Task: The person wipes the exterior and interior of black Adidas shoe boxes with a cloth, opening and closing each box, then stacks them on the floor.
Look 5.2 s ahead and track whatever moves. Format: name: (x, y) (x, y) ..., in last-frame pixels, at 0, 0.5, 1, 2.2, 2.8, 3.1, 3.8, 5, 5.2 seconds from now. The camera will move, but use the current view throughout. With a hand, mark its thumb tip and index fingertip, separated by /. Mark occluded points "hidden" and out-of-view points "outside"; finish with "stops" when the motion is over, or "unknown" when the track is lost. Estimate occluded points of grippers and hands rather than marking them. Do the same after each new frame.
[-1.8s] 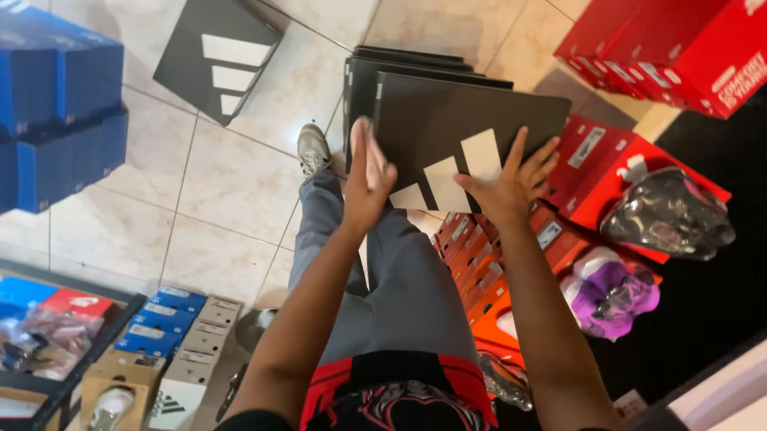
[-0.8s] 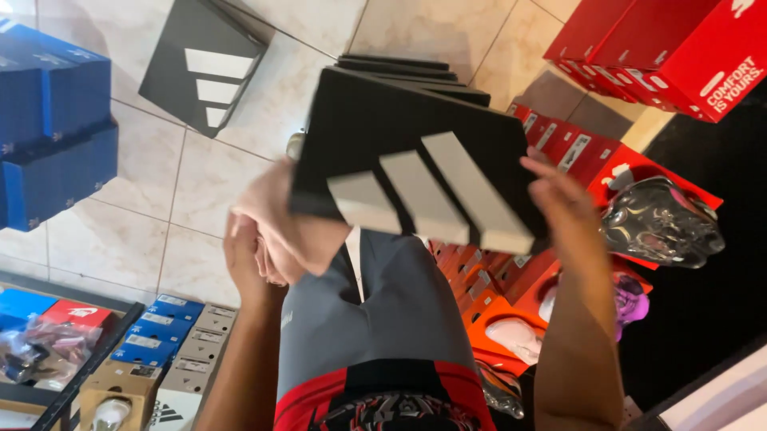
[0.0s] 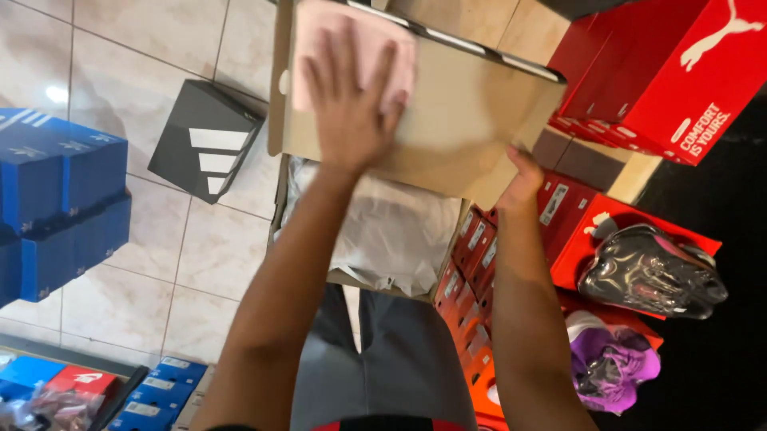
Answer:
pink cloth: (355, 54) (460, 90) (456, 98) (385, 90) (334, 105) (294, 94) (359, 56) (438, 130) (380, 98)
black Adidas shoe box: (389, 168) (374, 165) (360, 163) (360, 168) (367, 158) stops
left hand: (404, 89)/(388, 41) (463, 129)/(480, 92) (479, 129)/(487, 92) (401, 119)/(407, 85) (350, 129)/(351, 115) (331, 112)/(310, 78) (384, 93)/(372, 50) (450, 151)/(458, 120) (390, 133)/(384, 120)
right hand: (513, 153)/(499, 137) (500, 145)/(486, 130) (488, 134)/(472, 110) (498, 138)/(478, 118) (509, 139)/(486, 114) (505, 149)/(488, 123) (496, 139)/(471, 125) (510, 140)/(480, 117) (513, 146)/(483, 125)

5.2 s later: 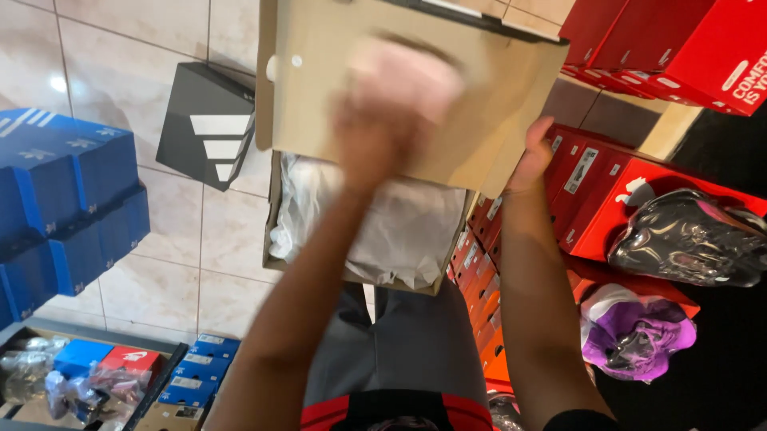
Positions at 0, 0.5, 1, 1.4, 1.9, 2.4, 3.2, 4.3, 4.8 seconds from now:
pink cloth: (401, 81) (336, 278) (264, 284) (278, 251) (277, 239) (339, 147) (350, 6) (337, 66) (429, 131)
black Adidas shoe box: (386, 150) (386, 198) (374, 222) (386, 208) (365, 160) (435, 35) outside hidden hidden
left hand: (412, 120)/(406, 106) (325, 274)/(323, 289) (274, 252)/(263, 217) (290, 237)/(292, 187) (266, 209)/(272, 172) (342, 136)/(328, 80) outside (307, 59)/(334, 103) (319, 150)/(310, 136)
right hand: (548, 127)/(515, 103) (543, 216)/(501, 175) (442, 227)/(461, 225) (451, 231)/(460, 229) (471, 275)/(451, 252) (435, 99)/(437, 104) outside (296, 108)/(338, 57) (386, 146)/(421, 124)

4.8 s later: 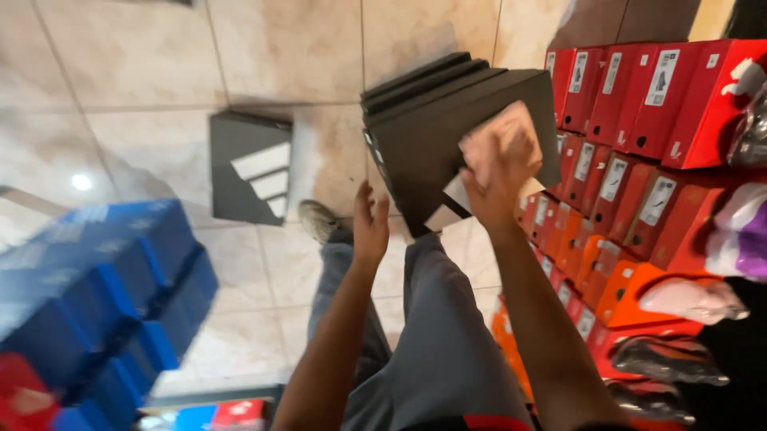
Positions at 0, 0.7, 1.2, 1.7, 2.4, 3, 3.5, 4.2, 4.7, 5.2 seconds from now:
pink cloth: (501, 138) (414, 136) (399, 120) (473, 106) (463, 107) (464, 101) (497, 128) (497, 108) (546, 83) (577, 86)
left hand: (384, 196)/(364, 182) (383, 185)/(365, 166) (373, 192)/(356, 173) (371, 192)/(349, 174) (374, 192)/(353, 173) (371, 188)/(353, 168) (381, 187)/(365, 163) (343, 177)/(351, 160) (369, 154)/(370, 135) (426, 141)/(395, 122)
right hand: (456, 169)/(489, 133) (395, 171)/(403, 142) (388, 127)/(378, 129) (441, 111)/(493, 119) (435, 103)/(472, 123) (463, 110)/(471, 99) (475, 151)/(492, 122) (476, 131)/(491, 105) (511, 110)/(522, 79) (543, 113)/(565, 82)

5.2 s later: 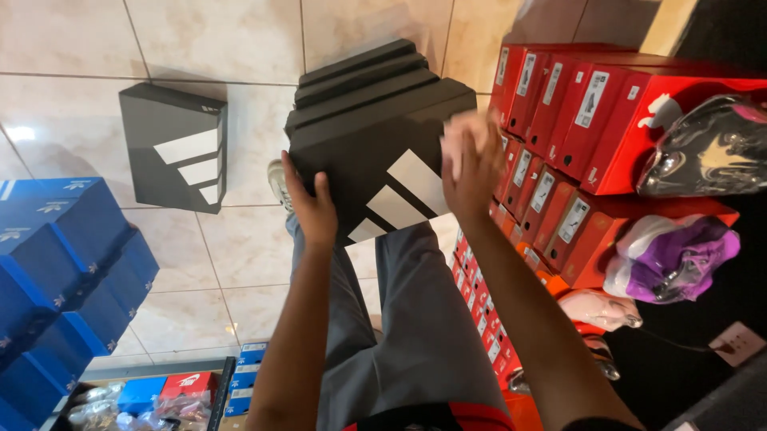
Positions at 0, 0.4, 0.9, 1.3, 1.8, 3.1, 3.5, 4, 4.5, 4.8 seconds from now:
pink cloth: (470, 135) (460, 169) (484, 175) (467, 83) (474, 101) (273, 225) (278, 196) (274, 211) (274, 208) (245, 155)
left hand: (321, 176)/(285, 156) (327, 167)/(302, 148) (330, 164)/(303, 147) (333, 163)/(306, 146) (334, 166)/(306, 147) (288, 232)/(256, 213) (283, 205)/(278, 191) (277, 204)/(265, 182) (274, 205)/(277, 179) (256, 164)/(244, 134)
right hand: (439, 157)/(456, 131) (421, 175)/(439, 156) (477, 140)/(466, 129) (482, 71)/(456, 63) (469, 89)/(469, 91) (271, 215)/(252, 208) (348, 186)/(343, 103) (352, 187)/(352, 108) (349, 188)/(352, 107) (349, 194)/(351, 113)

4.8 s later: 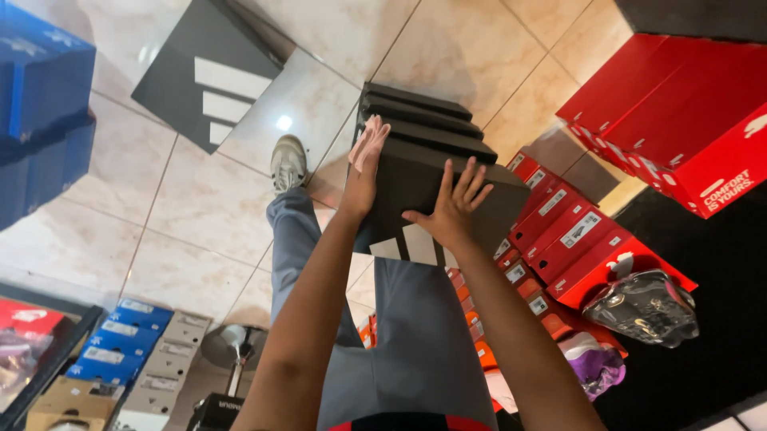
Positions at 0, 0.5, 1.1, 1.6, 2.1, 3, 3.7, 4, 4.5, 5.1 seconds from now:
pink cloth: (369, 141) (377, 132) (333, 193) (353, 174) (356, 208) (429, 241) (360, 92) (357, 170) (518, 219) (555, 178)
black Adidas shoe box: (434, 206) (434, 206) (426, 181) (423, 165) (437, 154) (438, 144) (427, 160) (428, 160) (456, 205) (451, 199)
left hand: (373, 154)/(381, 126) (376, 146)/(384, 119) (328, 193)/(322, 167) (361, 184)/(357, 155) (363, 212)/(364, 185) (407, 226)/(422, 216) (366, 107)/(376, 76) (365, 179)/(366, 147) (525, 265)/(521, 207) (546, 202)/(560, 175)
right hand: (403, 215)/(450, 159) (404, 211)/(449, 156) (417, 181)/(469, 141) (440, 156)/(466, 137) (455, 147)/(479, 133) (460, 142)/(481, 136) (451, 162)/(467, 148) (451, 161)/(473, 147) (566, 248)/(547, 204) (548, 283)/(558, 240)

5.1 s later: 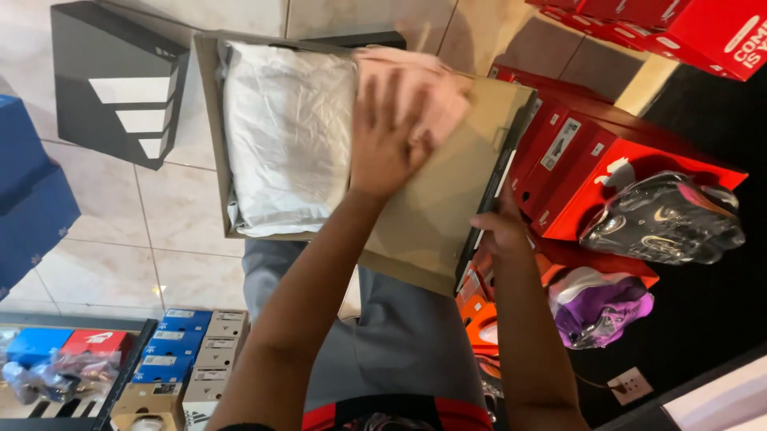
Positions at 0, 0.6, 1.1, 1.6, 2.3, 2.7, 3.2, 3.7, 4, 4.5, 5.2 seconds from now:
pink cloth: (417, 96) (432, 106) (421, 203) (475, 184) (429, 224) (430, 188) (463, 145) (464, 203) (463, 204) (217, 324) (259, 182)
black Adidas shoe box: (357, 156) (364, 165) (358, 173) (370, 183) (368, 177) (368, 170) (367, 175) (368, 174) (366, 183) (301, 198) (348, 181)
left hand: (424, 130)/(417, 89) (455, 151)/(459, 113) (409, 226)/(425, 214) (467, 223)/(484, 198) (415, 233)/(447, 225) (415, 192)/(427, 174) (455, 183)/(474, 159) (448, 221)/(464, 205) (443, 227)/(451, 219) (222, 327)/(218, 314) (303, 164)/(268, 145)
right hand: (478, 227)/(486, 166) (477, 233)/(500, 173) (480, 234)/(489, 176) (480, 231)/(487, 178) (495, 230)/(497, 171) (495, 226)/(497, 174) (496, 233)/(498, 175) (495, 229)/(498, 171) (488, 236)/(498, 164) (269, 255)/(257, 216) (378, 225)/(393, 216)

